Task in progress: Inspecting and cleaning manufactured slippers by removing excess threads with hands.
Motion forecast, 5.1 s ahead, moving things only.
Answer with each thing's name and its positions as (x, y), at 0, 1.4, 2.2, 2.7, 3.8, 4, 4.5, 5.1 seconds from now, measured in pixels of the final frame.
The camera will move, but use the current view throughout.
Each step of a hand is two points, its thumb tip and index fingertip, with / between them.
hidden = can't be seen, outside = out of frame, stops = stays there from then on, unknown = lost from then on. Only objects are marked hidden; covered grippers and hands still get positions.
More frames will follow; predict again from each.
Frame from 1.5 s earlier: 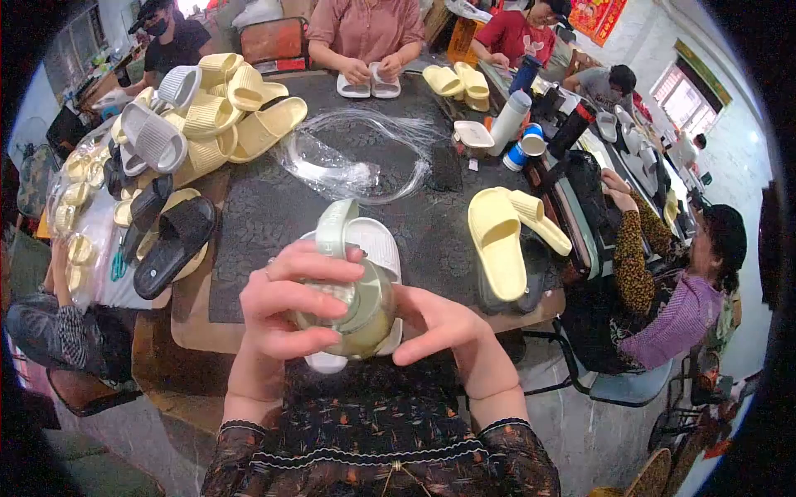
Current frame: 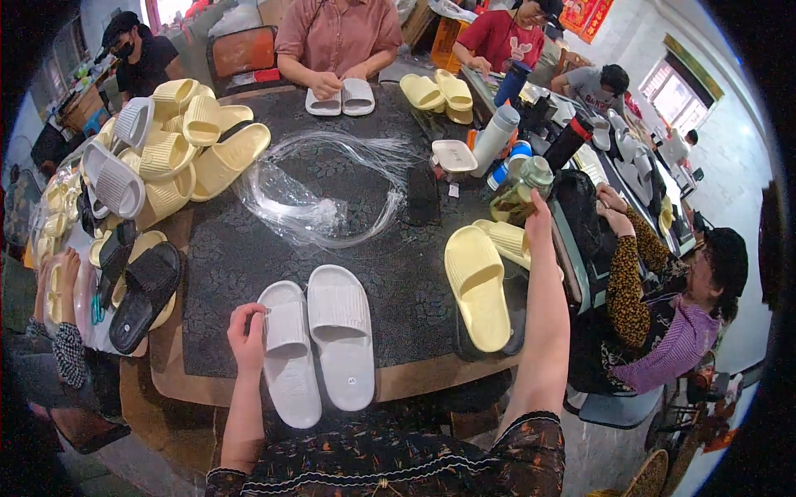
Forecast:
green water bottle: (520, 193) (513, 228) stops
light grey left slipper: (289, 353) (289, 353) (289, 353) (289, 353) (289, 353) (289, 353) (320, 355) (529, 257)
light grey right slipper: (341, 335) (341, 335) (341, 335) (341, 335) (341, 335) (334, 342) (360, 309) (561, 235)
black left slipper: (114, 257) (114, 257) (114, 257) (114, 257) (114, 257) (114, 257) (114, 257) (226, 307)
black right slipper: (144, 296) (144, 296) (144, 296) (144, 296) (144, 296) (144, 296) (167, 282) (326, 337)
left hand: (258, 316)/(261, 312) (308, 273)/(306, 268) (304, 259)/(303, 254) (310, 268)/(309, 265) (266, 245)/(262, 239) (205, 261)/(181, 250) (174, 290)/(166, 271) (351, 390)/(339, 331)
right hand: (531, 193)/(528, 185) (323, 270)/(328, 265) (319, 260)/(320, 259) (317, 264)/(318, 266) (334, 346)/(342, 332) (324, 357)/(343, 328) (352, 342)/(365, 335) (556, 242)/(565, 243)

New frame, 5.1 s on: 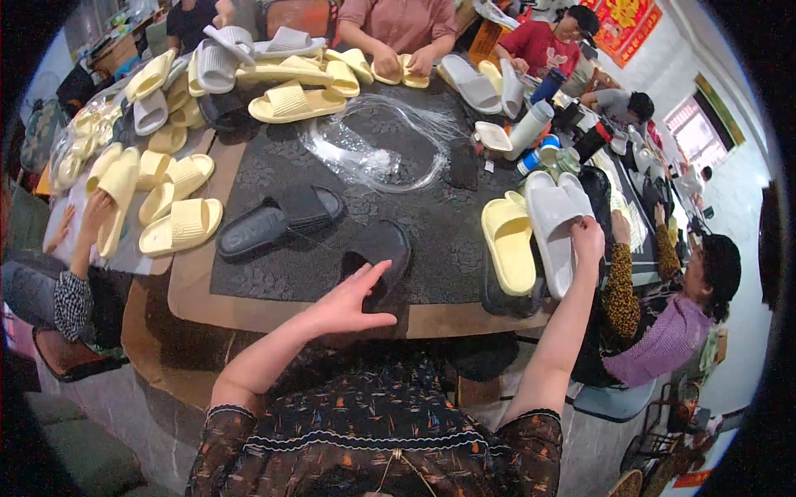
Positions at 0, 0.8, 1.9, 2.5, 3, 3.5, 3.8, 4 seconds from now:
light grey left slipper: (551, 231) (535, 237) stops
light grey right slipper: (580, 217) (565, 248) stops
black left slipper: (280, 221) (316, 261) (333, 296) stops
black right slipper: (377, 261) (366, 284) (388, 297) stops
left hand: (391, 316)/(388, 258) (298, 257)/(285, 234) (354, 203)/(352, 202) (365, 211)/(361, 207) (370, 216)/(367, 212) stops
right hand: (575, 223)/(582, 226) (390, 278)/(395, 244) (391, 239)/(398, 228) (378, 215)/(379, 219) stops

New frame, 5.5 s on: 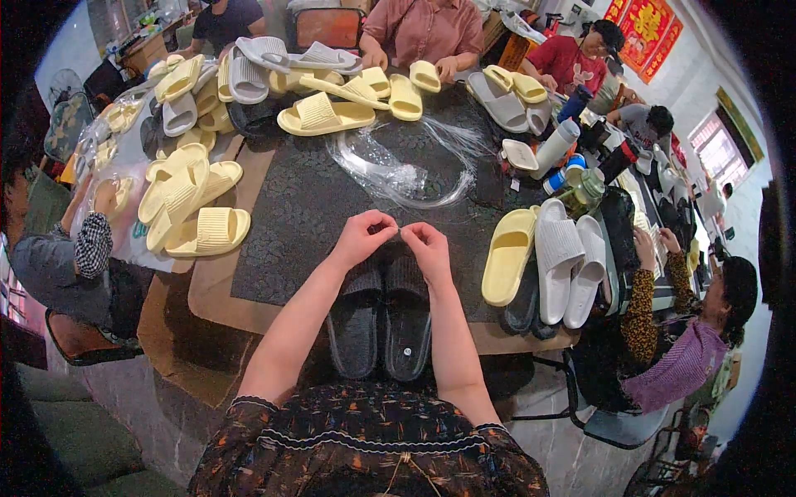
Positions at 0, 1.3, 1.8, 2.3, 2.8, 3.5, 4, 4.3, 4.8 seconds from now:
black left slipper: (354, 311) (354, 311) (354, 311) (359, 299) (542, 252) (552, 242) stops
black right slipper: (407, 313) (407, 313) (405, 303) (412, 295) (588, 274) (591, 261) stops
yellow left slipper: (168, 184) (168, 184) (168, 184) (206, 225) (307, 257) (306, 255) (341, 290) (351, 299) (351, 306)
yellow right slipper: (179, 205) (179, 205) (181, 202) (247, 170) (378, 266) (377, 296) (392, 298) (407, 300) (405, 302)
left hand: (393, 231)/(392, 227) (342, 195)/(339, 187) (188, 191)/(177, 186) (224, 225)/(232, 165) (367, 317)/(376, 258) (286, 243)/(274, 214) (326, 300)/(313, 259) (341, 297)/(327, 260) (383, 248)/(378, 243)
right hand: (406, 230)/(407, 231) (392, 307)/(398, 299) (376, 324)/(395, 291) (379, 294)/(400, 299) (557, 262)/(568, 282) (587, 248)/(603, 237) (410, 295)/(416, 262) (426, 293)/(425, 264) (425, 295)/(428, 267)

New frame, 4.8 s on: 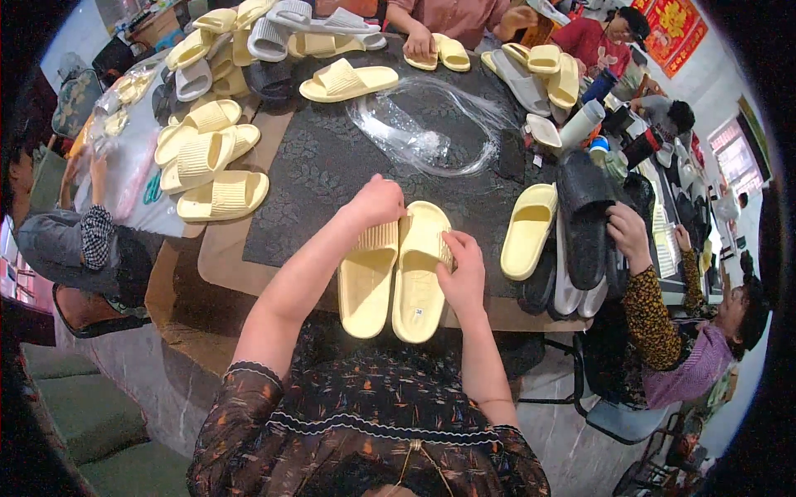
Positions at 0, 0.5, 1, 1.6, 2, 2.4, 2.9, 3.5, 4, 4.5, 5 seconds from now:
left hand: (402, 214)/(396, 209) (386, 180)/(387, 184) (398, 199)/(396, 193) (396, 195)/(395, 191) (398, 195)/(397, 193) (399, 195)/(397, 192) (401, 198)/(401, 195) (398, 197)/(396, 195) (391, 184)/(392, 184) (260, 161)/(245, 148) (201, 148)/(193, 143)
right hand: (442, 265)/(447, 235) (436, 232)/(449, 211) (420, 191)/(425, 193) (417, 196)/(422, 197) (420, 195)/(424, 197) (419, 195)/(423, 198) (413, 200)/(418, 200) (415, 200)/(419, 201) (439, 191)/(443, 192) (409, 297)/(419, 274) (383, 270)/(409, 273)

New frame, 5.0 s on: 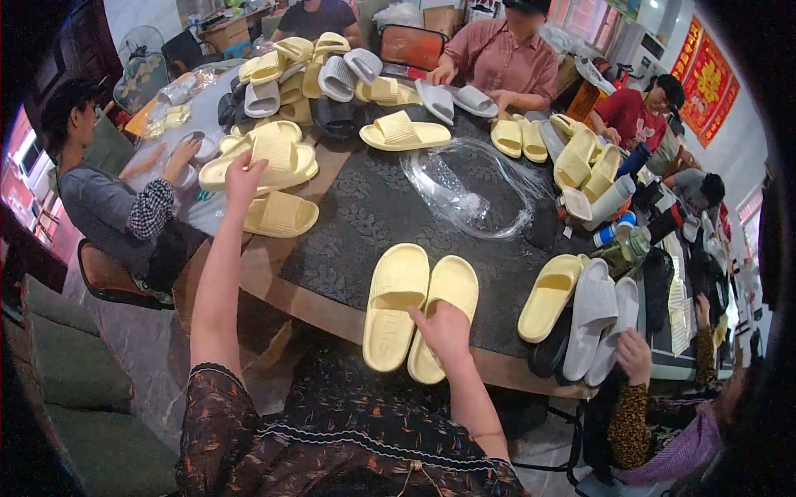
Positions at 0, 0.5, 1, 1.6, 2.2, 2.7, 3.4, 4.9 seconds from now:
yellow left slipper: (394, 306) (436, 318) (488, 342) (601, 300) (675, 288) stops
yellow right slipper: (445, 311) (481, 315) (525, 339) (633, 302) (616, 315) stops
yellow left slipper: (261, 139) (324, 202) (376, 232) (393, 262) (404, 292) (401, 307) stops
yellow right slipper: (261, 163) (395, 223) (450, 320) stops
left hand: (264, 164)/(257, 157) (362, 238)/(384, 197) (387, 278)/(393, 249) (382, 276)/(367, 239) (414, 274)/(410, 239) (448, 261)/(446, 257) (445, 246)/(445, 243) (446, 250)/(445, 245)
right hand: (410, 313)/(433, 321) (452, 321)/(463, 330) (493, 361)/(503, 367) (616, 303)/(620, 311) (506, 288)/(516, 277) (455, 286)/(458, 282) (454, 251)/(456, 251) (457, 253)/(458, 255)

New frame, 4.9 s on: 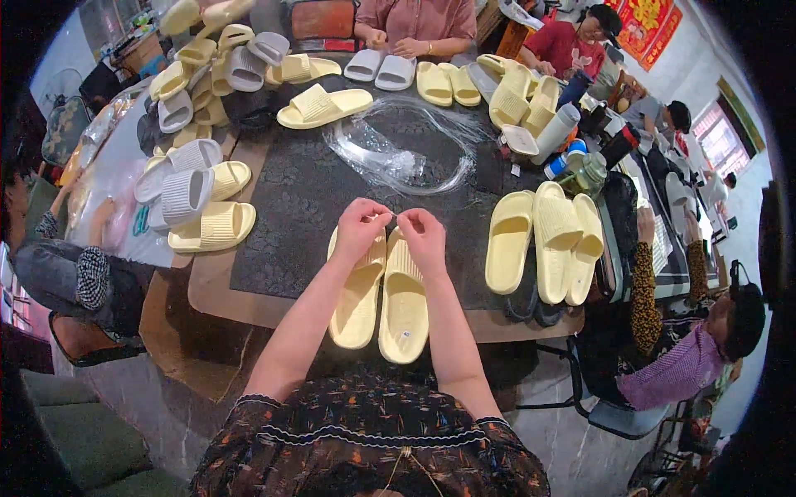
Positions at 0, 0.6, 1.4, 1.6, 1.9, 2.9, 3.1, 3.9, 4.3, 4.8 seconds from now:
right hand: (399, 218)/(402, 219) (401, 219)/(403, 219) (400, 219)/(403, 218) (400, 218)/(403, 217) (401, 217)/(404, 217) (402, 218)/(404, 218) (401, 218)/(403, 218) (404, 215)/(405, 216) (411, 224)/(415, 215) (377, 298)/(400, 290)

